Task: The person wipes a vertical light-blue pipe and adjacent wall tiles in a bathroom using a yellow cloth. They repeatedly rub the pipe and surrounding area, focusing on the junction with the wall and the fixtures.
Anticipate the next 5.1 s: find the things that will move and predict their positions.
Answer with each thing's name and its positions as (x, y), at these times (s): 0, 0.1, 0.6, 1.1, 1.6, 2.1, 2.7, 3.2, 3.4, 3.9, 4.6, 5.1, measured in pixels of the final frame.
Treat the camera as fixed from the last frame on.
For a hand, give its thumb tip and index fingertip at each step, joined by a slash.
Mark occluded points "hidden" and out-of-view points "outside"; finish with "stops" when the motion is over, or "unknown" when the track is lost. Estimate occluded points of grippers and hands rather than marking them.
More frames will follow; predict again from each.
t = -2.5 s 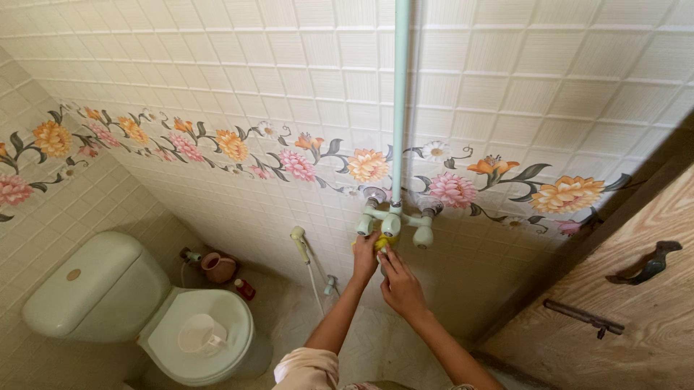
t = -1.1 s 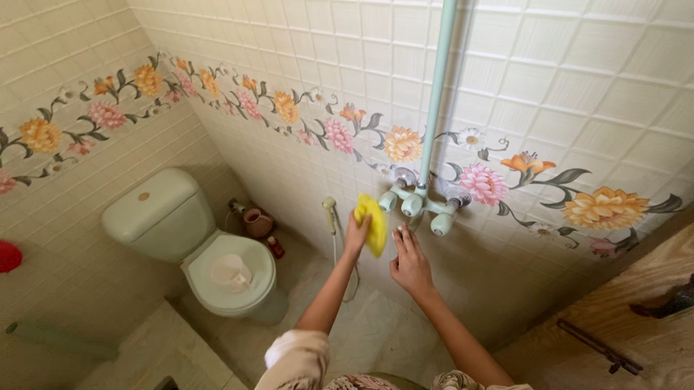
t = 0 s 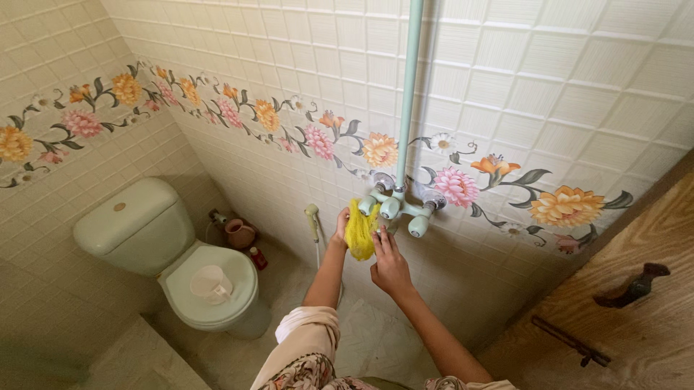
yellow cloth: (360, 230) (361, 230) (353, 241) (384, 270) (391, 295) (404, 255) (395, 240) (404, 235) (397, 246) stops
left hand: (354, 206)/(373, 204) (354, 203)/(373, 203) (351, 224)/(359, 224) (382, 253)/(368, 239) (402, 279)/(378, 270) (386, 251)/(369, 232) (383, 243)/(373, 233) stops
right hand: (380, 263)/(376, 232) (380, 263)/(375, 232) (405, 258)/(402, 232) (404, 278)/(401, 257) (390, 303)/(400, 272) (410, 252)/(424, 237) (401, 231)/(404, 218) (409, 219)/(407, 210) (401, 231)/(398, 222) (396, 225)/(390, 218) (400, 229)/(395, 223) (394, 227)/(384, 226)

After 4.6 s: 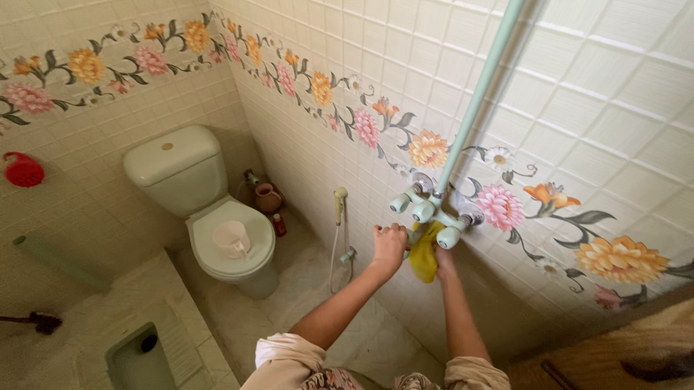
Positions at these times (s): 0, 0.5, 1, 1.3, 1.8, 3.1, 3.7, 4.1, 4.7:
yellow cloth: (425, 252) (421, 255) (424, 267) (435, 259) (419, 260) (432, 284) (470, 219) (466, 225) (468, 217)
right hand: (429, 238)/(424, 230) (422, 235)/(412, 231) (427, 255)/(423, 241) (445, 241)/(452, 231) (426, 250)/(436, 233) (447, 271)/(459, 266) (442, 220)/(460, 203) (446, 231)/(463, 213) (465, 230)/(475, 213)

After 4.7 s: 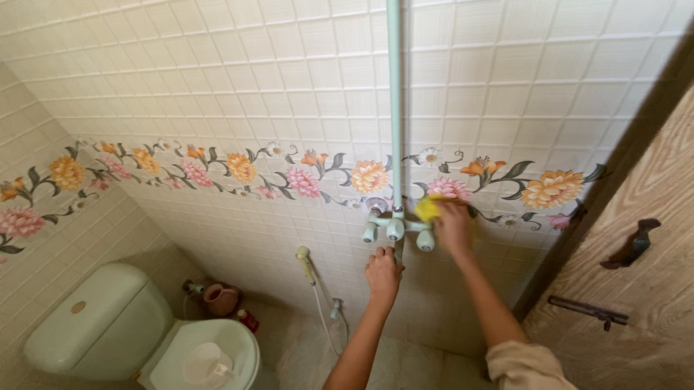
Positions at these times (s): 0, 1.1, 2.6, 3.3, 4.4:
yellow cloth: (434, 209) (438, 212) (437, 232) (427, 230) (428, 224)
right hand: (436, 221)/(437, 203) (424, 213)/(417, 203) (438, 231)/(436, 218) (426, 227)/(427, 215) (426, 225)/(424, 214)

